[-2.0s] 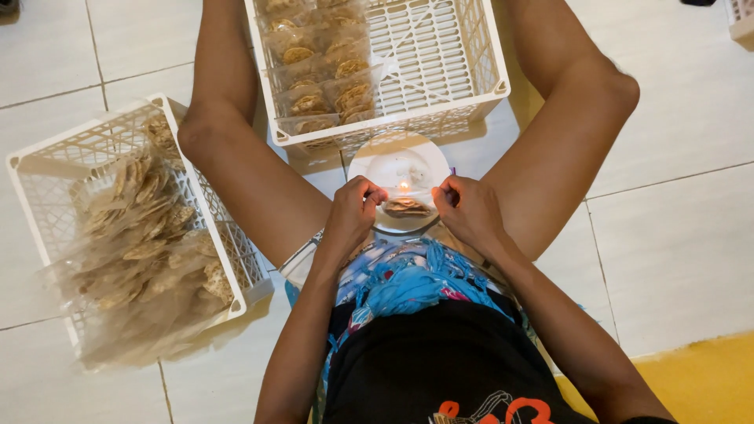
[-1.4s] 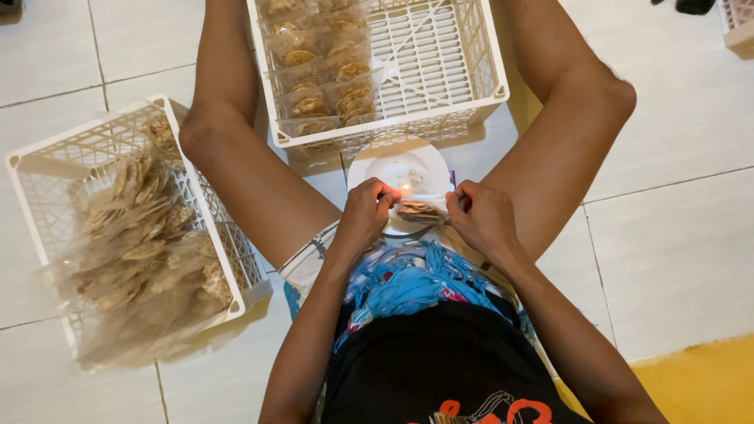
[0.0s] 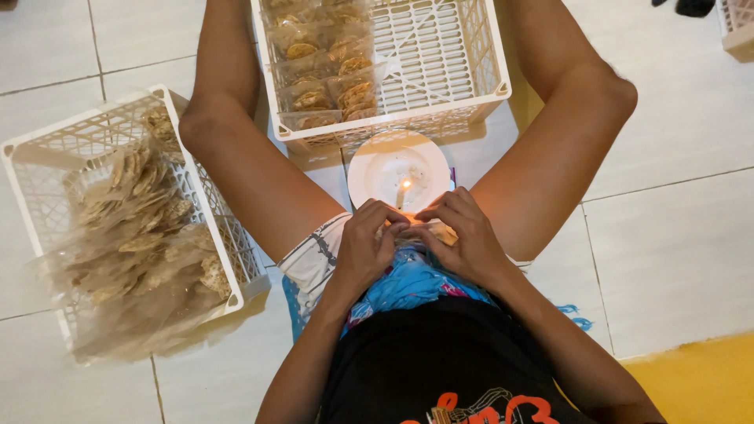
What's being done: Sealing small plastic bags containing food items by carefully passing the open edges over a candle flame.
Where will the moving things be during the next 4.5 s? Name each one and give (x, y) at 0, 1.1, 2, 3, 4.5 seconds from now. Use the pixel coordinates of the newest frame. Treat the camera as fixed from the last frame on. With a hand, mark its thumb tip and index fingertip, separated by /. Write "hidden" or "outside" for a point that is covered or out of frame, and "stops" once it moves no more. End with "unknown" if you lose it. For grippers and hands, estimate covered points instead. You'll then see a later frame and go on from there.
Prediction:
small clear plastic bag of crackers: (422, 232) (405, 223) (400, 213) (418, 226) (415, 234)
left hand: (406, 222)/(407, 223) (402, 200)/(402, 204) (393, 191)/(394, 196) (409, 211)/(410, 209) (409, 232)/(405, 231)
right hand: (416, 229)/(418, 219) (414, 205)/(414, 208) (416, 196)/(420, 206) (438, 209)/(437, 214) (417, 229)/(421, 235)

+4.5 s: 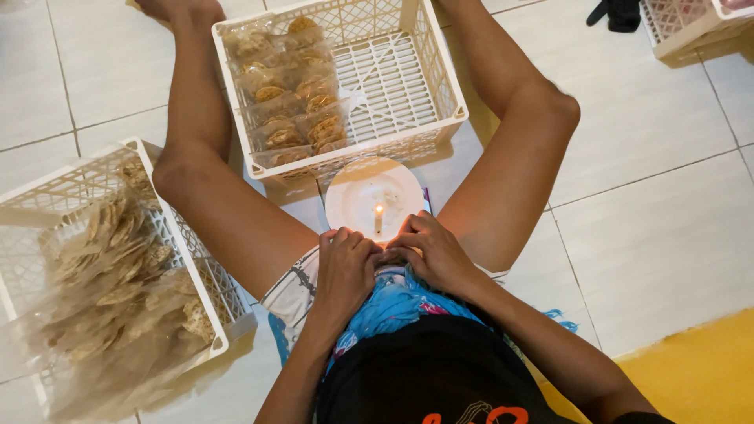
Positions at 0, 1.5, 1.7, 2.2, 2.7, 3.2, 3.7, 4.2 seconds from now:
small clear plastic bag of crackers: (390, 256) (378, 250) (388, 251) (390, 253) (393, 250) (392, 242) (390, 240) (386, 241)
left hand: (385, 254)/(381, 253) (386, 261)/(374, 220) (375, 249)/(376, 250) (382, 246)/(383, 249) (390, 238)/(384, 241) (385, 226)/(386, 231) (377, 221)/(379, 226) (374, 222)/(376, 229)
right hand: (392, 251)/(396, 256) (389, 244)/(392, 248) (389, 247)/(387, 250) (394, 251)/(394, 247) (396, 233)/(392, 237) (399, 218)/(394, 231) (392, 212)/(391, 223) (385, 210)/(387, 222)

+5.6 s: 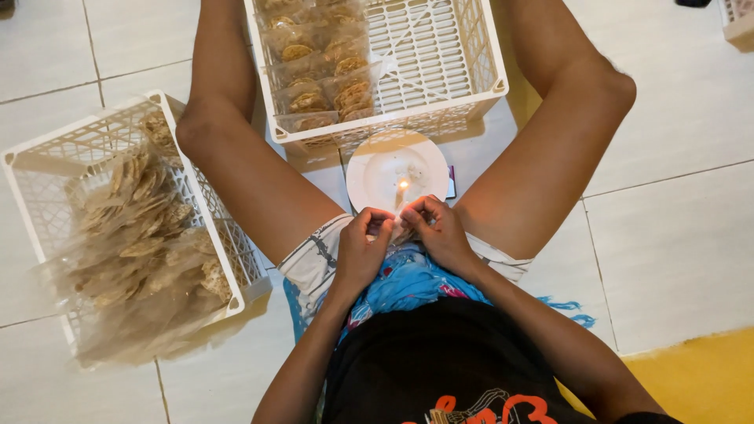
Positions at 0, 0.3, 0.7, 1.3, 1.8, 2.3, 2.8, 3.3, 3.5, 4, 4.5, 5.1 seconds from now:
small clear plastic bag of crackers: (399, 232) (399, 233) (396, 235) (398, 234) (397, 234) (401, 235) (401, 231) (398, 225) (395, 221) (391, 222) (393, 216) (401, 208)
left hand: (390, 225)/(392, 221) (397, 217)/(396, 209) (392, 213)/(385, 192) (404, 214)/(399, 207) (397, 217)/(395, 214) (399, 214)/(396, 218) (392, 229)/(387, 228) (374, 228)/(372, 227) (367, 223)/(367, 220) (362, 227)/(357, 217) (364, 215)/(351, 210) (371, 205)/(355, 200)
right hand: (400, 213)/(400, 222) (400, 219)/(400, 226) (401, 222)/(401, 230) (399, 226)/(400, 229) (399, 222)/(398, 228) (399, 218)/(398, 215) (407, 206)/(407, 208) (410, 196)/(410, 199) (409, 195)/(409, 199) (406, 196)/(408, 199) (411, 187)/(413, 187) (419, 182)/(420, 181)

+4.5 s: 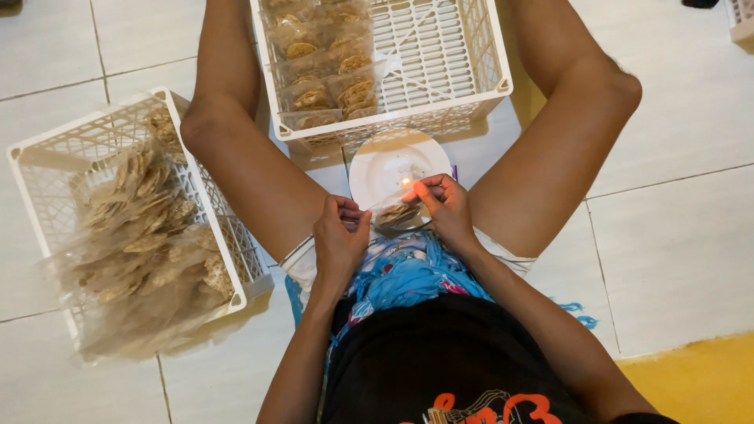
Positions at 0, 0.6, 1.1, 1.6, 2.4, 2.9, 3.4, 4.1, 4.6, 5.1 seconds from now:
small clear plastic bag of crackers: (397, 214) (405, 207) (414, 203) (419, 205) (423, 225) (421, 228) (415, 230) (404, 224) (394, 211) (394, 206)
left hand: (368, 213)/(355, 208) (376, 204)/(359, 198) (384, 196)/(367, 189) (392, 198)/(385, 184) (399, 213)/(405, 212) (402, 217)/(407, 215) (406, 223)/(408, 221) (393, 209)/(396, 217) (383, 191)/(386, 199) (383, 185)/(387, 191)
right hand: (415, 186)/(418, 186) (423, 181)/(425, 180) (437, 178)/(437, 179) (451, 194)/(452, 198) (425, 219)/(424, 216) (420, 226)/(426, 218) (414, 226)/(417, 221) (416, 216)/(416, 218) (412, 196)/(416, 202) (414, 190)/(417, 195)

